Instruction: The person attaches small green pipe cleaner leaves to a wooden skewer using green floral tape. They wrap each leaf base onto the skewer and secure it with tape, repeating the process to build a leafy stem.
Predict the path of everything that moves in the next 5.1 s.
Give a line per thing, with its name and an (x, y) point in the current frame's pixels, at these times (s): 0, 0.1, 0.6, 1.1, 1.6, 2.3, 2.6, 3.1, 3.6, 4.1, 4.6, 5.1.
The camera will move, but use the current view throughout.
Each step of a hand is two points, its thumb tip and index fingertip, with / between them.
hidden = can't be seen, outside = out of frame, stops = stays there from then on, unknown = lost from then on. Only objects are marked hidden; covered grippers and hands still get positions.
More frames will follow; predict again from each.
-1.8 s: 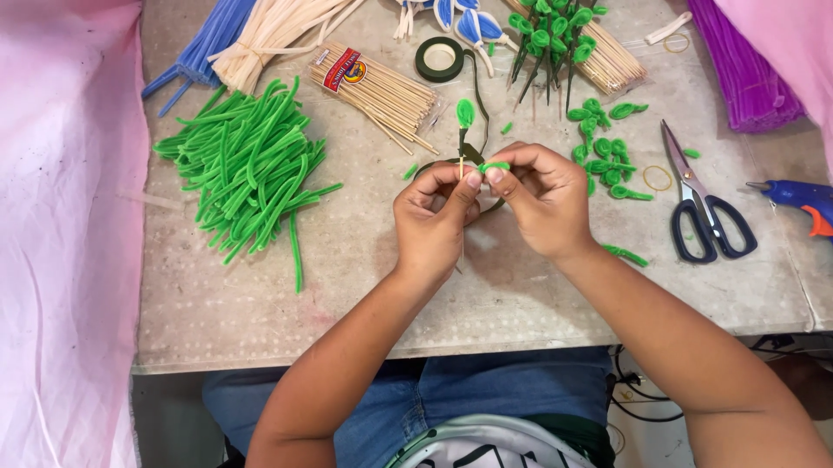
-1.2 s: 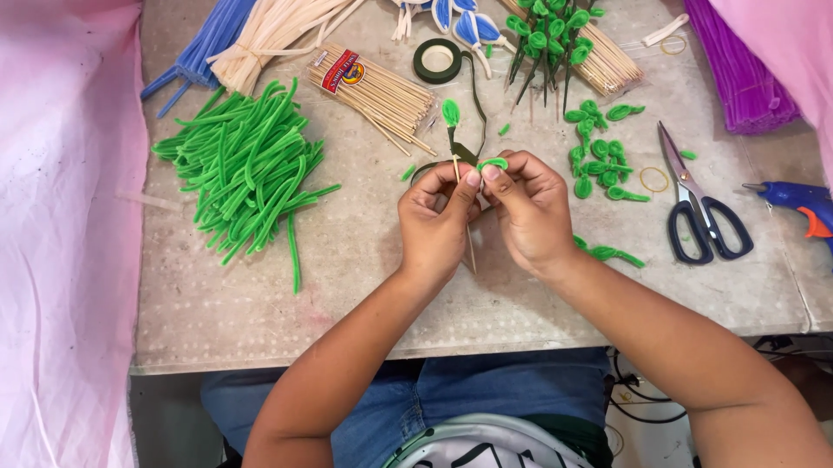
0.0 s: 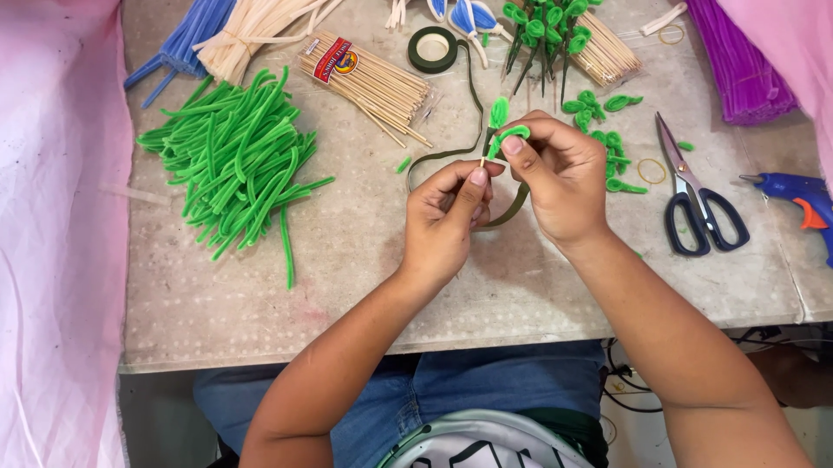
wooden skewer with green leaf tip: (483, 164) (483, 165) (480, 164) (482, 167) (479, 169) (486, 165) (480, 165) (479, 167) (479, 187) (470, 168) (470, 175) (459, 171)
green pipe cleaner leaf: (509, 135) (506, 136) (503, 140) (505, 143) (502, 151) (511, 150) (503, 151) (504, 151) (511, 157) (495, 154) (491, 148) (486, 140)
dark green floral tape strip: (517, 204) (517, 204) (509, 210) (506, 208) (507, 215) (507, 213) (504, 213) (500, 214) (501, 213) (496, 221) (491, 224) (487, 218)
left hand: (479, 173)/(499, 169) (480, 173)/(500, 166) (478, 167)/(491, 151) (486, 170)/(493, 161) (480, 170)/(487, 162) (482, 169)/(495, 155) (479, 169)/(489, 151) (472, 168)/(484, 159) (480, 174)/(492, 184) (471, 167)/(473, 166) stops
right hand: (506, 135)/(501, 136) (502, 137)/(500, 139) (495, 139)/(496, 147) (496, 146)/(499, 155) (489, 157)/(492, 158) (495, 154)/(498, 160) (493, 156)/(496, 166) (486, 158)/(485, 163) (495, 163)/(494, 170) (481, 164)/(478, 164) (484, 164)/(489, 169) (481, 160)/(486, 166)

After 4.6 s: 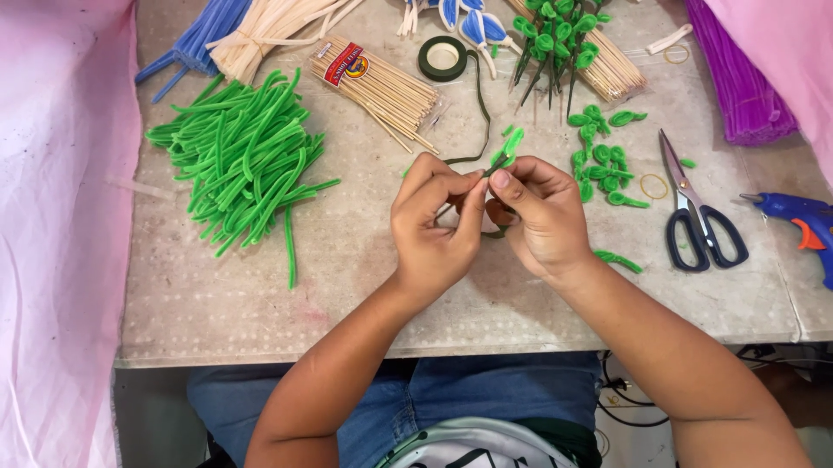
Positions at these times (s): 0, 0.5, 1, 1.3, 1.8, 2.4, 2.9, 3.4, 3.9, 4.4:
wooden skewer with green leaf tip: (479, 183) (468, 179) (477, 223) (494, 232) (473, 187) (471, 184) (472, 179) (481, 194) (494, 216) (487, 192)
green pipe cleaner leaf: (501, 157) (497, 150) (495, 201) (503, 213) (495, 177) (514, 169) (519, 166) (503, 155) (501, 180) (495, 162)
dark green floral tape strip: (497, 233) (493, 227) (447, 163) (454, 163) (486, 222) (490, 211) (503, 208) (484, 146) (451, 163) (512, 238)
left hand: (484, 178)/(485, 176) (477, 171)/(483, 180) (482, 206)/(485, 229) (496, 223)/(499, 246) (472, 174)/(473, 193) (478, 176)/(476, 192) (477, 164)/(481, 186) (496, 187)/(495, 184) (495, 202)/(500, 228) (487, 176)/(500, 190)
right hand: (493, 173)/(497, 178) (489, 169)/(494, 175) (491, 206)/(495, 199) (502, 217)/(506, 209) (489, 183)/(491, 185) (495, 174)/(505, 186) (490, 169)/(501, 183) (500, 181)/(498, 179) (497, 197)/(499, 196) (500, 176)/(502, 178)

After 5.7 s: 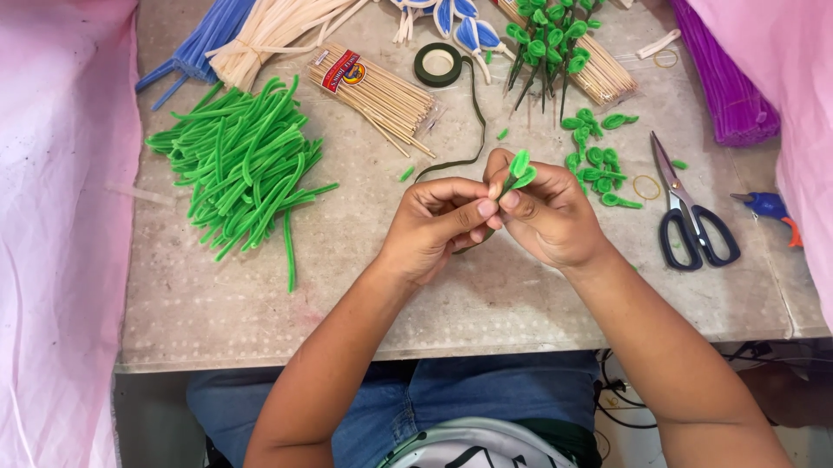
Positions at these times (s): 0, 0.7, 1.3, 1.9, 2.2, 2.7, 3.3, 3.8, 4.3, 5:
wooden skewer with green leaf tip: (495, 203) (485, 191) (476, 184) (486, 178) (485, 184) (483, 188) (464, 219) (460, 222) (480, 190) (464, 173)
green pipe cleaner leaf: (525, 177) (507, 155) (510, 172) (515, 148) (491, 144) (512, 159) (489, 181) (484, 188) (508, 151) (487, 136)
dark green floral tape strip: (462, 250) (495, 234) (503, 240) (502, 233) (500, 235) (498, 234) (492, 246) (486, 248) (498, 228) (516, 224)
left hand: (493, 206)/(497, 199) (488, 190)/(487, 184) (487, 180)/(483, 172) (483, 181)/(489, 175) (488, 183)/(484, 174) (490, 195)/(490, 194) (482, 176)/(484, 177) (474, 177)/(477, 195) (487, 204)/(481, 192) (460, 180)/(468, 181)
right hand: (499, 196)/(488, 197) (494, 178)/(494, 177) (489, 179)/(487, 176) (498, 169)/(496, 174) (490, 171)/(492, 179) (496, 168)/(481, 176) (471, 197)/(474, 219) (465, 203)/(469, 221) (489, 163)/(479, 171) (490, 166)/(490, 162)

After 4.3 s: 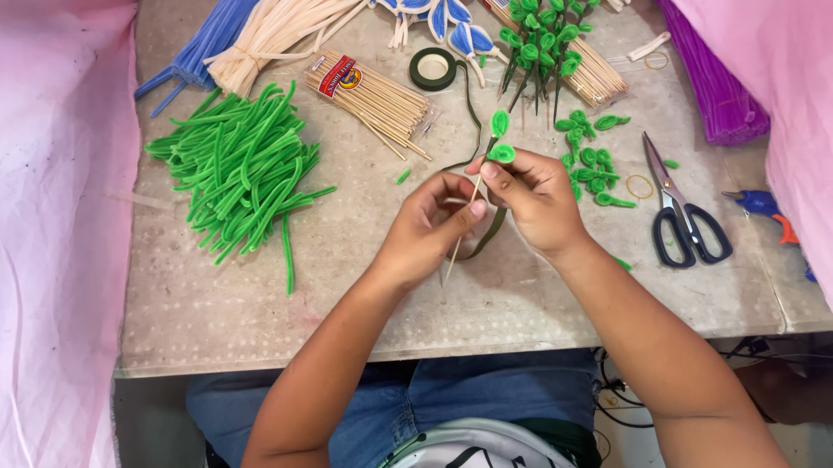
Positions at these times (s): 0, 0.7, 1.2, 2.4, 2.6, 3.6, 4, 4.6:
wooden skewer with green leaf tip: (475, 192) (459, 176) (463, 183) (470, 185) (471, 185) (460, 171) stops
green pipe cleaner leaf: (501, 153) (481, 139) (486, 150) (503, 152) (500, 148) (489, 132) (489, 131) (461, 126)
green pipe cleaner leaf: hidden hidden hidden (564, 125) (564, 125) (564, 125) (551, 127) (526, 143)
dark green floral tape strip: (493, 229) (511, 225) (501, 228) (500, 229) (500, 230) (491, 194) (486, 194) (452, 161)
left hand: (482, 206)/(476, 194) (455, 182)/(463, 184) (469, 192)/(454, 197) (473, 192)/(470, 189) (475, 191)/(476, 190) (456, 183)/(467, 180) (458, 181)/(468, 180) (466, 186)/(468, 179)
right hand: (483, 165)/(473, 173) (484, 169)/(484, 165) (471, 184)/(479, 177) (473, 173)/(481, 170) (474, 172)/(481, 169) (567, 150)/(580, 142) (561, 137)/(567, 133) (536, 152)/(531, 135)

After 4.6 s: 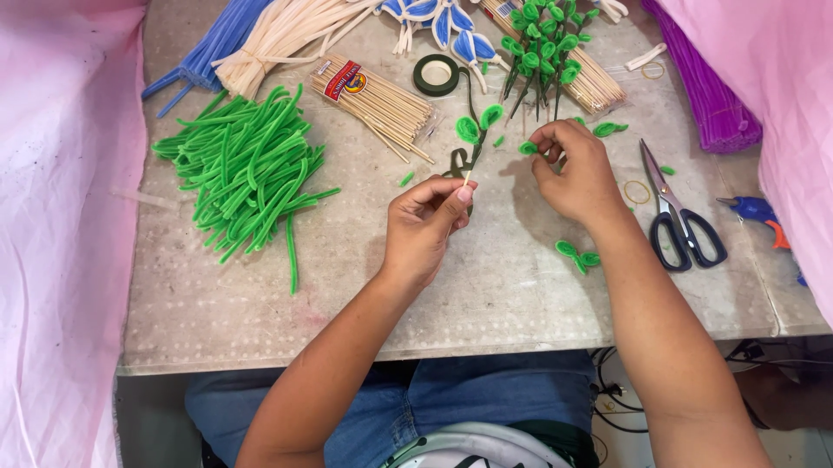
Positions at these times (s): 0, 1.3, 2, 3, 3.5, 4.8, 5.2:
wooden skewer with green leaf tip: (466, 179) (493, 193) (469, 181) (427, 164) (435, 170) (465, 183) (464, 192)
green pipe cleaner leaf: (467, 130) (502, 146) (469, 131) (414, 112) (425, 117) (473, 129) (481, 127)
green pipe cleaner leaf: (530, 148) hidden (482, 209) (459, 199) (448, 193) (496, 185) (490, 199)
dark green floral tape strip: (458, 164) (469, 177) (464, 171) (449, 203) (443, 218) (466, 173) (465, 175)
left hand: (472, 188)/(473, 182) (494, 202)/(495, 200) (475, 189)/(475, 185) (432, 170)/(434, 165) (439, 175)/(442, 173) (463, 188)/(471, 187) (480, 201)/(480, 197)
right hand: (538, 158)/(533, 141) (498, 158)/(504, 156) (498, 169)/(494, 157) (461, 214)/(459, 202) (464, 200)/(448, 171) (498, 191)/(502, 175) (497, 197)/(499, 165)

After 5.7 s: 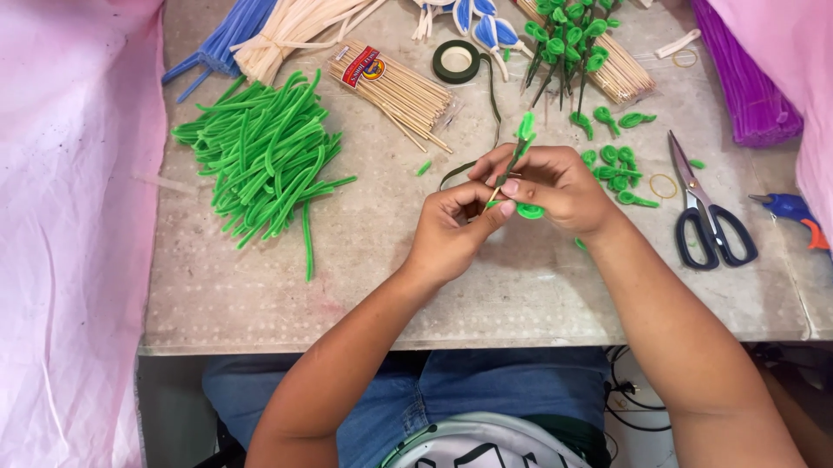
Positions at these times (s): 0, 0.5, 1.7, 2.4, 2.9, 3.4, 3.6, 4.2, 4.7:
wooden skewer with green leaf tip: (495, 194) (488, 186) (484, 162) (483, 161) (487, 165) (486, 165) (487, 162) (493, 164) (498, 167)
green pipe cleaner leaf: (523, 135) (520, 136) (497, 114) (493, 119) (495, 120) (492, 118) (492, 118) (496, 118) (499, 126)
green pipe cleaner leaf: (527, 209) (520, 200) (511, 163) (501, 157) (504, 152) (503, 157) (518, 149) stops
dark green floral tape strip: (505, 179) (502, 175) (489, 162) (496, 197) (499, 192) (498, 201) (502, 200) (506, 199) (509, 197)
left hand: (512, 202)/(513, 203) (505, 196)/(503, 196) (474, 170)/(481, 157) (481, 166)/(483, 154) (490, 169)/(487, 154) (488, 168)/(486, 150) (488, 166)/(487, 148) (494, 169)/(496, 149) (501, 173)/(497, 160)
right hand: (505, 187)/(492, 184) (511, 178)/(511, 172) (502, 165)/(500, 159) (503, 162)/(510, 149) (500, 158)/(503, 163) (492, 167)/(504, 148) (508, 160)/(513, 151) (510, 155)/(517, 154) (512, 153)/(519, 151)

